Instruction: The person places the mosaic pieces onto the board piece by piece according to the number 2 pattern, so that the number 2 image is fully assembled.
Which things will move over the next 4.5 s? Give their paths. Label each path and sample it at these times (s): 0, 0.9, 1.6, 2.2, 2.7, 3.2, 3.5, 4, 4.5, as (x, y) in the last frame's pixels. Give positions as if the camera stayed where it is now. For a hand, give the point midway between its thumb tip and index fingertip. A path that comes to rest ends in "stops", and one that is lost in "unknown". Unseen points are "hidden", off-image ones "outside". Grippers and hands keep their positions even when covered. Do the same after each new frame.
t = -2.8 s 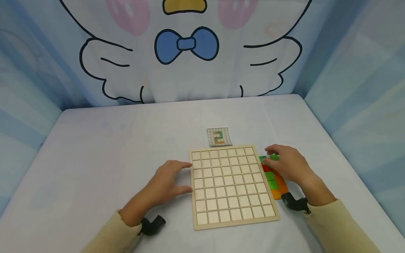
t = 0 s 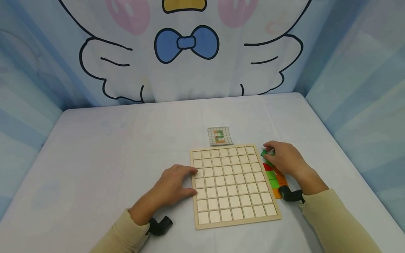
dark green quarter-circle tile: (265, 153) (264, 152) (262, 151) (250, 155) (241, 158) (238, 159) stops
right hand: (264, 150) (262, 150) (260, 150) (249, 153) (240, 156) (236, 157) stops

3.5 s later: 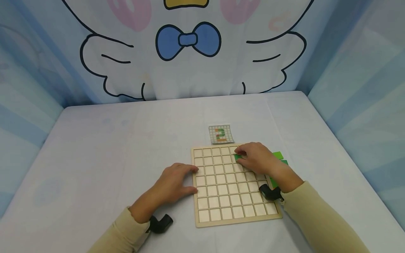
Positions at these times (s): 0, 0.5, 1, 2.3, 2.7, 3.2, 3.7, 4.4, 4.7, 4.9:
right hand: (237, 156) (236, 156) (235, 157) (244, 153) (258, 149) (276, 149) (279, 153) (277, 151) stops

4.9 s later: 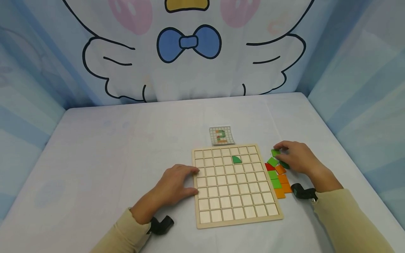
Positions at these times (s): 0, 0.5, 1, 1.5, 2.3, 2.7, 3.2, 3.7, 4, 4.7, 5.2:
light green square tile: (276, 153) (275, 151) (270, 150) (252, 152) (230, 158) stops
right hand: (275, 152) (274, 152) (269, 149) (252, 151) (229, 156) (227, 157) (227, 157) (227, 157) (227, 157) (245, 149) (263, 151)

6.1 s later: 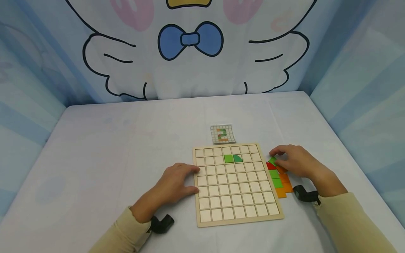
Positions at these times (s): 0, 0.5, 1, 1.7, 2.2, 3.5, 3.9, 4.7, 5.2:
light green square tile: (273, 161) (273, 161) (271, 158) (269, 155) (267, 152) (234, 157) (227, 159) (223, 160) (220, 160)
right hand: (272, 158) (274, 158) (272, 157) (270, 155) (268, 152) (236, 155) (229, 157) (223, 159) (221, 159)

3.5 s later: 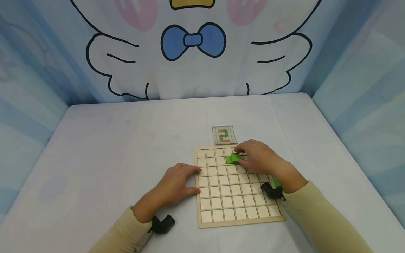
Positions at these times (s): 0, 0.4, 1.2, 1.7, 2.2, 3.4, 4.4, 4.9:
light green square tile: (235, 157) (228, 159) (224, 161) (222, 161) stops
right hand: (237, 156) (230, 157) (225, 160) (223, 160) (221, 160) (247, 147) (282, 164) (282, 165)

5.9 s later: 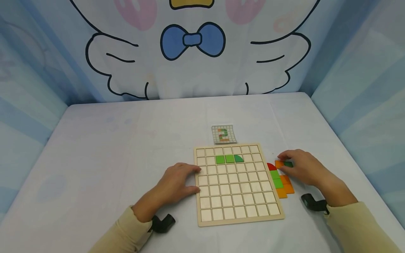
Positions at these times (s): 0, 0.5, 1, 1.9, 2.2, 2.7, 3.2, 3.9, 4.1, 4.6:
orange square tile: (279, 164) (277, 162) (263, 164) (244, 168) (241, 168) stops
right hand: (278, 163) (276, 161) (262, 164) (245, 167) (243, 167) (241, 167) (243, 166) (268, 158) (278, 159) (287, 163)

